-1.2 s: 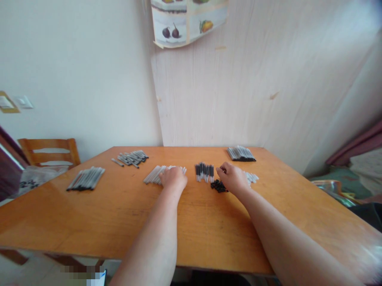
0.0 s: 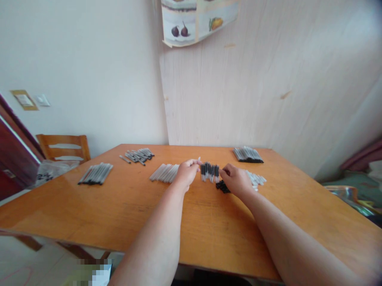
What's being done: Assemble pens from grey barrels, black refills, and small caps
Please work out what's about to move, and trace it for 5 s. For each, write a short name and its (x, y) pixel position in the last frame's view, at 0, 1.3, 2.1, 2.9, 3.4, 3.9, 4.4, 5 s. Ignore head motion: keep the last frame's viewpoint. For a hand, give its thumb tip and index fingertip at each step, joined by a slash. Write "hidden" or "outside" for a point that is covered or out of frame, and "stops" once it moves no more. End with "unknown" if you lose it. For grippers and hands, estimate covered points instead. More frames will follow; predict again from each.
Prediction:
grey pen barrel: (196, 163) (196, 157) (197, 157) (197, 158) (198, 161) (213, 174) (216, 180) (215, 179)
black pen refill: hidden hidden (212, 174) (219, 167) (226, 160) (236, 159) (239, 159) (228, 166)
left hand: (197, 166)/(201, 164) (197, 159)/(198, 161) (198, 160)/(199, 160) (199, 160)/(199, 161) (200, 158)/(202, 161) (217, 173)/(220, 172) (223, 181)/(225, 180) (224, 180)/(225, 179)
right hand: (222, 171)/(224, 176) (215, 176)/(219, 178) (213, 178)/(215, 178) unknown

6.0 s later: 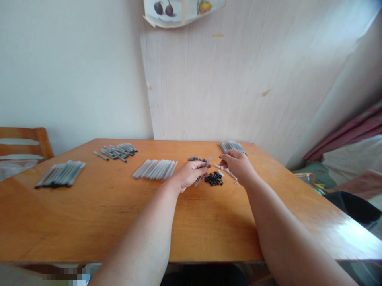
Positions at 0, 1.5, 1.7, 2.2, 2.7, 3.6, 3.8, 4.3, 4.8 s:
grey pen barrel: (204, 171) (207, 170) (207, 171) (206, 172) (207, 173) (208, 174) (207, 172) (200, 158) (194, 161)
small black end cap: hidden (220, 154) (219, 155) (217, 156) (217, 158) (216, 160) (216, 157) (195, 145) (187, 150)
left hand: (211, 169)/(212, 168) (212, 173)/(214, 170) (212, 173)/(214, 171) (213, 174)/(215, 171) (213, 175)/(215, 174) (215, 177)/(217, 175) (214, 172)/(215, 171) (203, 159)/(203, 158) (189, 148)/(187, 152)
right hand: (221, 157)/(220, 161) (220, 157)/(222, 156) (220, 157)/(220, 156) (219, 159)/(218, 158) (218, 161)/(217, 161) (216, 159)/(223, 168) (220, 152)/(222, 166) (199, 171)/(202, 176) (198, 174)/(203, 178)

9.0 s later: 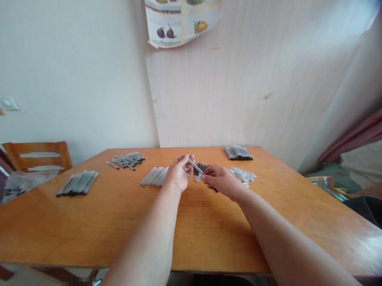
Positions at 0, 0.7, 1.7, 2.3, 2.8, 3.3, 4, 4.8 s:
translucent pen cap: hidden hidden hidden (228, 174) (220, 170) (209, 172) stops
left hand: (189, 157)/(186, 157) (190, 157)/(188, 156) (199, 162)/(199, 163) (199, 162)/(199, 163) (197, 161)/(197, 162) (197, 160)/(197, 162) (200, 161)/(200, 164) (201, 162)/(202, 164)
right hand: (202, 178)/(204, 177) (205, 175)/(206, 180) (234, 168)/(234, 169) (228, 179)/(232, 181) (221, 171)/(222, 174) (211, 175)/(212, 177) stops

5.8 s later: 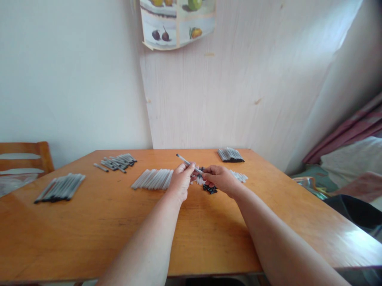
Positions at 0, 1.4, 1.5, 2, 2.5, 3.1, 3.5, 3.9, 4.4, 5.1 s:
grey pen barrel: (190, 165) (200, 169) (200, 169) (197, 162) (190, 169) (201, 165) (228, 151) (233, 154) (228, 153) (227, 153)
translucent pen cap: (202, 173) hidden hidden (185, 155) (177, 163) (189, 156) (221, 144) (226, 148) hidden hidden
left hand: (196, 165)/(195, 166) (198, 175)/(202, 173) (197, 175)/(200, 173) (191, 167)/(187, 164) (190, 165)/(189, 166) (191, 168)/(191, 170) (195, 170)/(195, 170) stops
right hand: (203, 176)/(203, 177) (208, 165)/(210, 175) (207, 167)/(210, 176) (208, 169)/(210, 174) (204, 175)/(205, 178) (212, 171)/(213, 174) (233, 157)/(234, 161) (238, 160)/(238, 163) (233, 157)/(234, 160) (231, 156)/(233, 159)

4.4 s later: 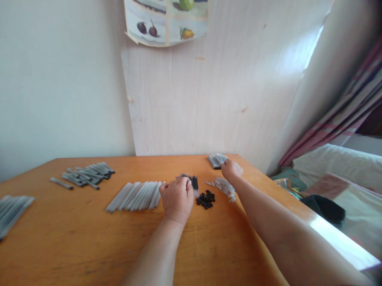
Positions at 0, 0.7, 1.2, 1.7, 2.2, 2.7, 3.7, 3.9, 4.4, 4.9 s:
left hand: (189, 183)/(190, 185) (189, 183)/(189, 185) (188, 183)/(189, 184) (187, 183)/(189, 184) (187, 183)/(189, 184) (185, 181)/(185, 182) (154, 170)/(154, 169) (151, 170)/(151, 168) (164, 189)/(162, 189) (163, 204)/(163, 197)
right hand: (224, 164)/(225, 167) (222, 163)/(223, 166) (221, 166)/(222, 167) (225, 165)/(225, 167) (224, 166)/(223, 170) (225, 165)/(224, 169) (209, 183)/(205, 181) stops

